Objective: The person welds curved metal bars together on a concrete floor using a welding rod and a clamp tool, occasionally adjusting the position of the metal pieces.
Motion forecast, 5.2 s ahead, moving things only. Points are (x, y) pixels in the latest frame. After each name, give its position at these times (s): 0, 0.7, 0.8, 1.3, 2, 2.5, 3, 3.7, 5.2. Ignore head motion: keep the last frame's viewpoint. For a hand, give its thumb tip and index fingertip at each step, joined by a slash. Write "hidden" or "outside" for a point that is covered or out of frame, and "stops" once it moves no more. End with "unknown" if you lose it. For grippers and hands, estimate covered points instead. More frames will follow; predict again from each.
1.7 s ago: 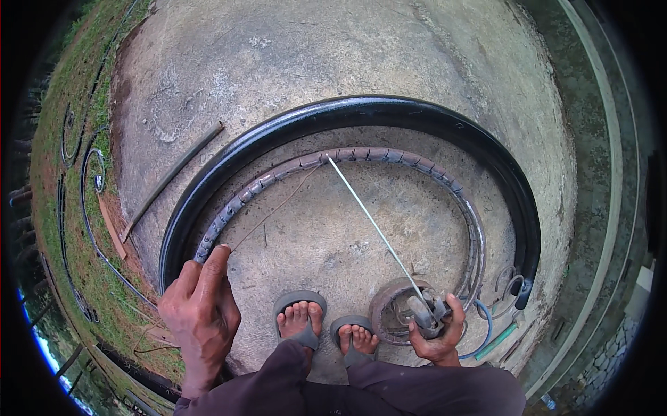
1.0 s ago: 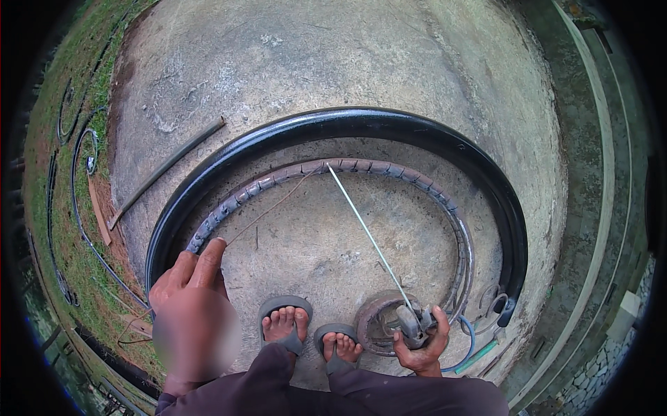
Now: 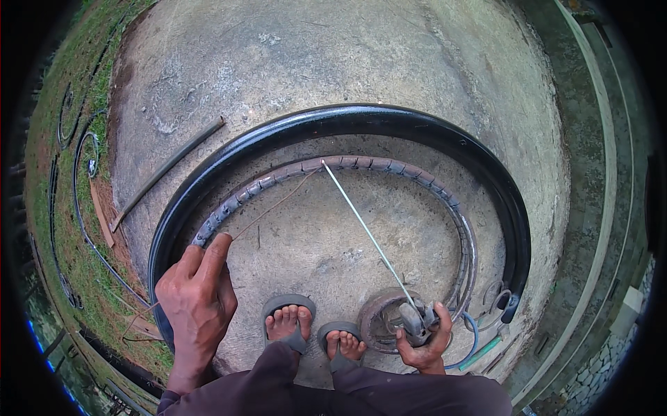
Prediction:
thin rusty filler wire: (263, 213) (264, 213) (267, 213) (268, 211) (268, 212) (282, 209) (281, 207) (283, 205) (284, 200)
left hand: (215, 256)/(223, 239) (217, 256)/(225, 235) (219, 259)/(226, 237) (216, 255)/(224, 235) (220, 261)/(227, 237) (229, 249)/(239, 230) (231, 244)/(241, 227) stops

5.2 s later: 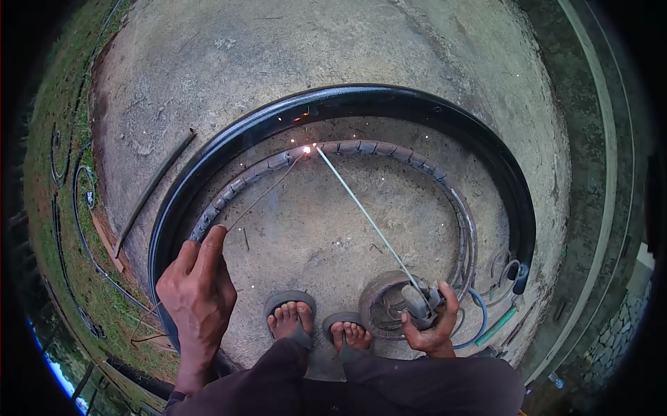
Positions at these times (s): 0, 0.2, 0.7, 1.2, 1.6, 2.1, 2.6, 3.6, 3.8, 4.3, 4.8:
welding electrode holder with rod: (422, 304) (415, 303) (424, 306) (421, 303) (421, 303) (421, 303) (420, 302) (425, 302) (424, 302) (428, 289) (423, 298)
thin rusty filler wire: (256, 201) (259, 202) (252, 203) (268, 196) stops
left hand: (212, 251)/(219, 229) (214, 251)/(221, 229) (207, 255)/(213, 232) (222, 243)/(229, 223) (225, 241)/(232, 222) stops

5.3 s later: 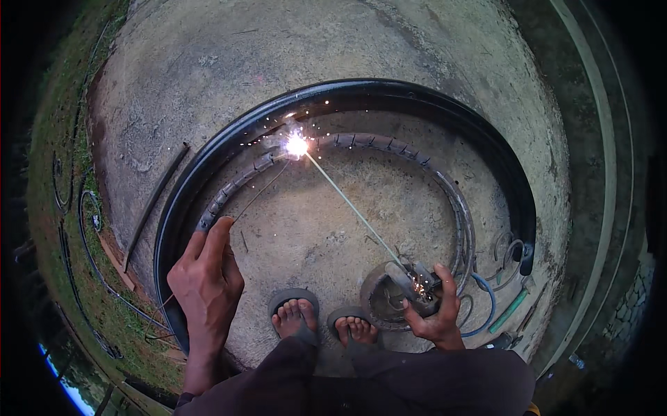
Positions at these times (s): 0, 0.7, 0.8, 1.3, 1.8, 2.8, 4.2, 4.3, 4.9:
thin rusty filler wire: (260, 193) (264, 195) (265, 193) (271, 187) stops
left hand: (221, 241)/(225, 220) (225, 238)/(230, 219) (227, 236)/(232, 216) (236, 226)/(243, 207) (236, 228)/(242, 210) (234, 229)/(242, 210) (231, 237)/(238, 212) stops

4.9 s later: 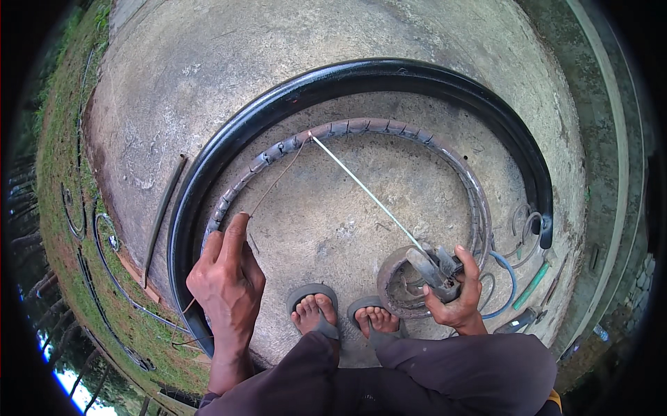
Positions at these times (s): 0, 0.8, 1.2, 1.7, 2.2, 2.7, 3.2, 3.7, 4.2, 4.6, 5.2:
welding electrode holder with rod: (436, 271) (436, 273) (435, 271) (442, 273) (432, 269) (445, 269) (441, 265) (450, 255) (450, 266) (452, 262) (445, 266)
thin rusty filler wire: (269, 190) (270, 191) (271, 191) (268, 191) (272, 189) (287, 183) stops
left hand: (239, 241)/(242, 215) (243, 241)/(246, 214) (245, 238)/(247, 212) (240, 238)/(244, 215) (244, 237)/(245, 211) (253, 235)/(259, 207) (260, 231)/(265, 202) (261, 233)/(266, 203) (257, 222)/(264, 200) (258, 227)/(264, 202) (257, 222)/(263, 203)
right hand: (428, 289)/(459, 245) (427, 291)/(458, 249) (427, 288)/(459, 245) (430, 288)/(463, 246) (425, 288)/(457, 243) (430, 285)/(465, 245) (432, 286)/(464, 243) (432, 287)/(458, 237) (433, 284)/(471, 245) (434, 279)/(472, 240) (432, 285)/(466, 244)

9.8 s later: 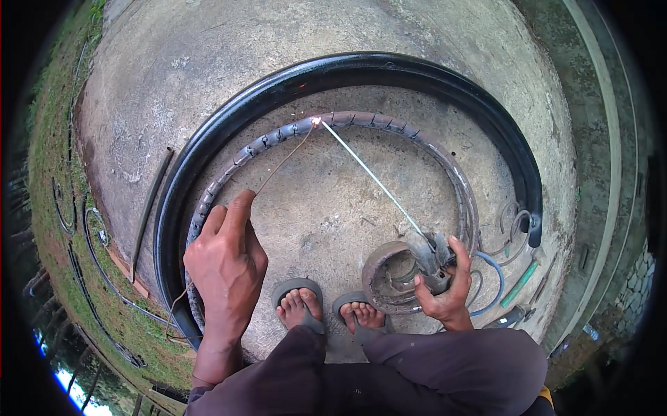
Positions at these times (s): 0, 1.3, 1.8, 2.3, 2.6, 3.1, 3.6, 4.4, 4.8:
thin rusty filler wire: (275, 171) (277, 171) (278, 169) (288, 165) (289, 165) (288, 167) (287, 167) (289, 164) (295, 165)
left hand: (243, 216)/(249, 196) (245, 221)/(252, 194) (242, 218)/(250, 193) (252, 212)/(260, 187) (253, 212)/(261, 188) (248, 212)/(257, 190) (251, 211)/(260, 190) (253, 207)/(262, 188) (260, 217)/(269, 187)

